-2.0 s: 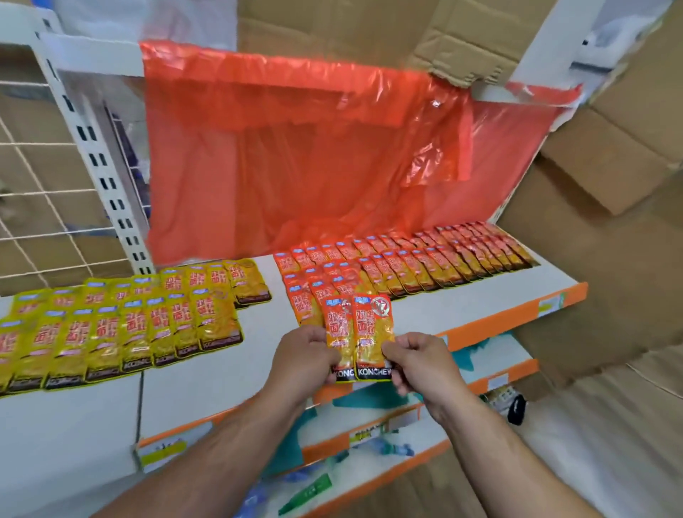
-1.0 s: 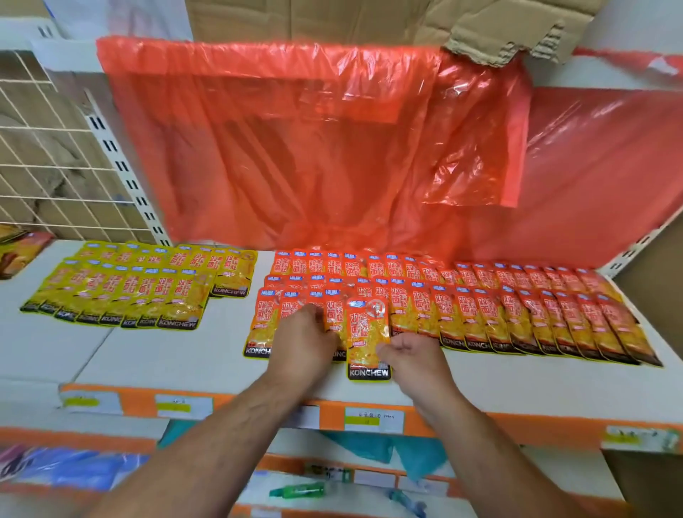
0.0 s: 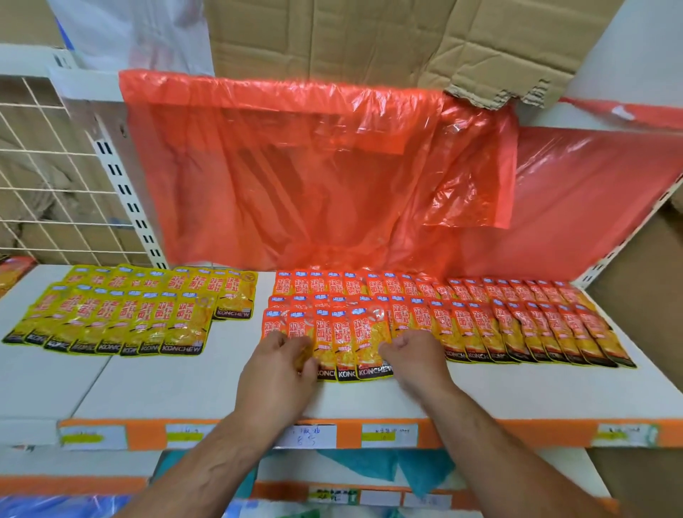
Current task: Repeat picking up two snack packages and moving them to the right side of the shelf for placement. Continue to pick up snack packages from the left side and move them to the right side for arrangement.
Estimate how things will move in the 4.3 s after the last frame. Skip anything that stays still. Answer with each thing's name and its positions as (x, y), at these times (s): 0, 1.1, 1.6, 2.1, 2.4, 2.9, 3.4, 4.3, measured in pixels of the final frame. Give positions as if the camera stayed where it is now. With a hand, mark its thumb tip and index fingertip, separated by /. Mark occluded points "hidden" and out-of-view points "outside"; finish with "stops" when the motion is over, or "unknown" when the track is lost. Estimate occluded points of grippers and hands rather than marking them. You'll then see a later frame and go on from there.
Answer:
left hand: (311, 361)/(308, 342) (251, 402)/(235, 371) (46, 471)/(35, 431) outside outside outside outside outside
right hand: (382, 346)/(397, 360) (272, 398)/(269, 348) (78, 463)/(99, 404) outside outside outside outside outside

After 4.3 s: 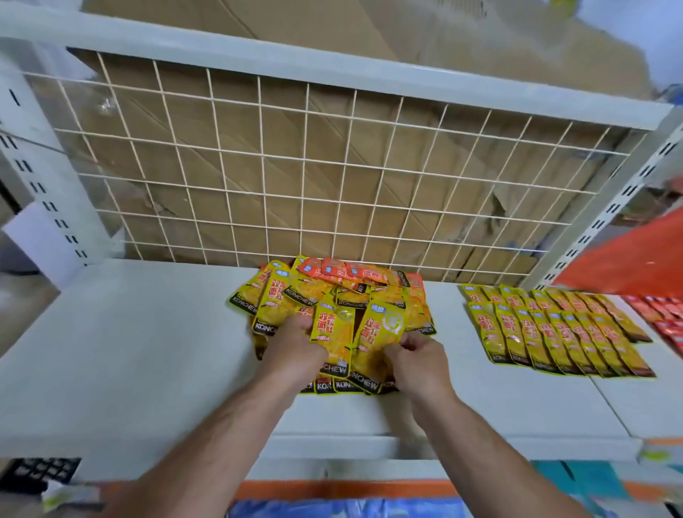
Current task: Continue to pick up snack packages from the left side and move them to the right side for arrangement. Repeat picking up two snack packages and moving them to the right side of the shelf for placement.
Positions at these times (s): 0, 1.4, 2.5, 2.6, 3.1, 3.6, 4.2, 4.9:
yellow snack packet: (333, 337) (611, 383) (639, 350) stops
yellow snack packet: (375, 344) (639, 385) (680, 354) (679, 356) (655, 346) (651, 349) (657, 349) (657, 349)
left hand: (322, 353)/(318, 323) (617, 387)/(629, 388) (635, 350)/(634, 340) (635, 349)/(637, 343) (638, 344)/(634, 339) (635, 350)/(630, 346) (582, 401)/(537, 379) (416, 390)/(391, 379)
right hand: (386, 353)/(395, 357) (647, 387)/outside outside outside (668, 342)/outside (669, 339)/(665, 340) (598, 374)/(571, 336) (439, 377)/(450, 374)

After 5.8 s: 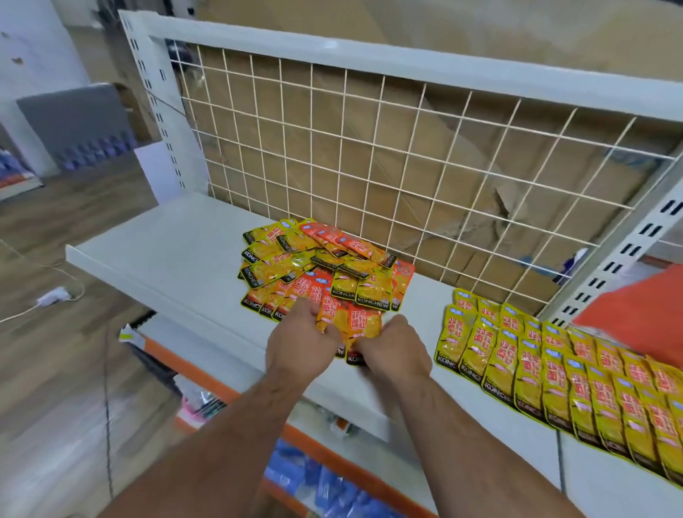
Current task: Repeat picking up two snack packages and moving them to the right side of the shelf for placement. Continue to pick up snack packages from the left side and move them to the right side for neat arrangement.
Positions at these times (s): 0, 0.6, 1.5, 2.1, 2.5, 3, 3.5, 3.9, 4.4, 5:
red-orange snack packet: (333, 320) (323, 329) outside outside outside outside outside outside outside outside
red-orange snack packet: (363, 332) (378, 354) outside outside outside outside outside outside outside outside
left hand: (330, 321)/(316, 308) (311, 335)/(304, 313) outside outside outside outside outside outside outside outside
right hand: (359, 339)/(382, 331) (389, 373)/(393, 373) outside outside outside outside outside outside outside outside

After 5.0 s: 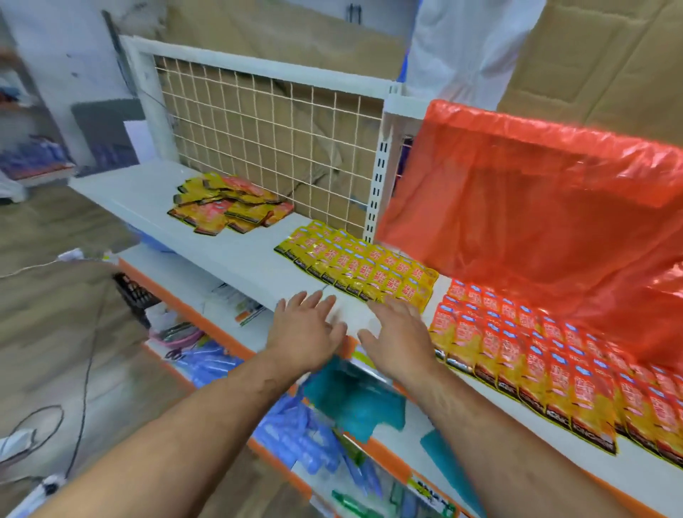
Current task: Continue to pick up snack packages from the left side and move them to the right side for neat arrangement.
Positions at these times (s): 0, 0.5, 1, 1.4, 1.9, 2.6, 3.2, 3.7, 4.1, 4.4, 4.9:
red-orange snack packet: hidden hidden (177, 203) (184, 204) (184, 210) (195, 216) (303, 311) (443, 340) (534, 360) (576, 378) (598, 406)
red-orange snack packet: (211, 218) (211, 218) (211, 218) (205, 214) (201, 226) (234, 227) (336, 333) (474, 375) (572, 395) (614, 407) (639, 428)
left hand: (344, 319)/(333, 293) (197, 262)/(193, 243) (177, 225)/(173, 221) (185, 212)/(181, 215) (186, 223)/(187, 213) (193, 230)/(183, 223) (292, 316)/(285, 311) (431, 352)/(427, 340) (524, 372)/(520, 357) (565, 391)/(558, 379) (588, 417)/(587, 413)
right hand: (359, 329)/(369, 300) (213, 272)/(228, 250) (189, 231)/(202, 228) (191, 214)/(211, 214) (184, 226)/(203, 221) (231, 230)/(233, 228) (337, 329)/(346, 351) (476, 385)/(484, 397) (576, 405)/(590, 415) (620, 420)/(643, 432) (646, 435)/(653, 451)

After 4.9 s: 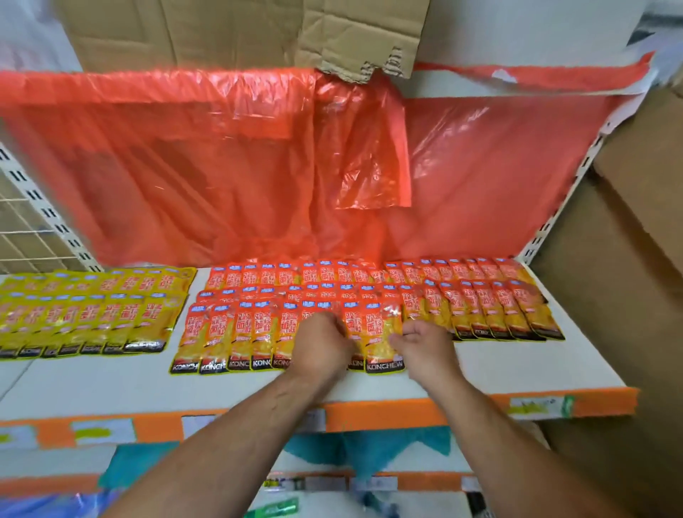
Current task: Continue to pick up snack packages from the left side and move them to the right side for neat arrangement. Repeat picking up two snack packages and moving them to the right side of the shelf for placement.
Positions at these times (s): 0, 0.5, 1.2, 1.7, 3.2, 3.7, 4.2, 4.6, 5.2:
red-orange snack packet: (381, 335) (379, 337) (382, 334) (380, 335) (396, 325) stops
left hand: (351, 346)/(346, 346) (343, 330)/(345, 333) (325, 344)/(317, 337) (326, 342)/(321, 324) outside/(17, 480) outside outside outside outside
right hand: (390, 336)/(399, 346) (392, 333)/(397, 324) (386, 332)/(398, 322) (388, 333)/(400, 342) (83, 502)/(119, 422) outside outside outside outside

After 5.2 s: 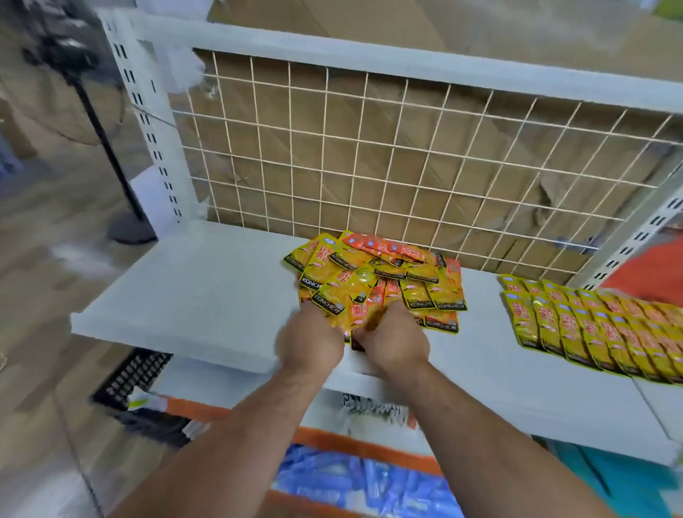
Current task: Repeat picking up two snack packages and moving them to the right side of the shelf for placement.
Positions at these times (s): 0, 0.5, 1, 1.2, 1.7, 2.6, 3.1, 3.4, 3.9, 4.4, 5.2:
red-orange snack packet: (339, 320) (357, 337) (521, 411) (657, 465) outside outside outside outside outside outside outside
red-orange snack packet: (365, 318) (386, 334) (567, 416) outside outside outside outside outside outside outside outside
left hand: (336, 328)/(320, 321) (351, 348)/(349, 347) (534, 423)/(531, 429) (662, 483)/(668, 485) outside outside outside outside outside outside outside
right hand: (356, 330)/(385, 316) (387, 334)/(403, 335) (571, 422)/(600, 438) outside outside outside outside outside outside outside outside

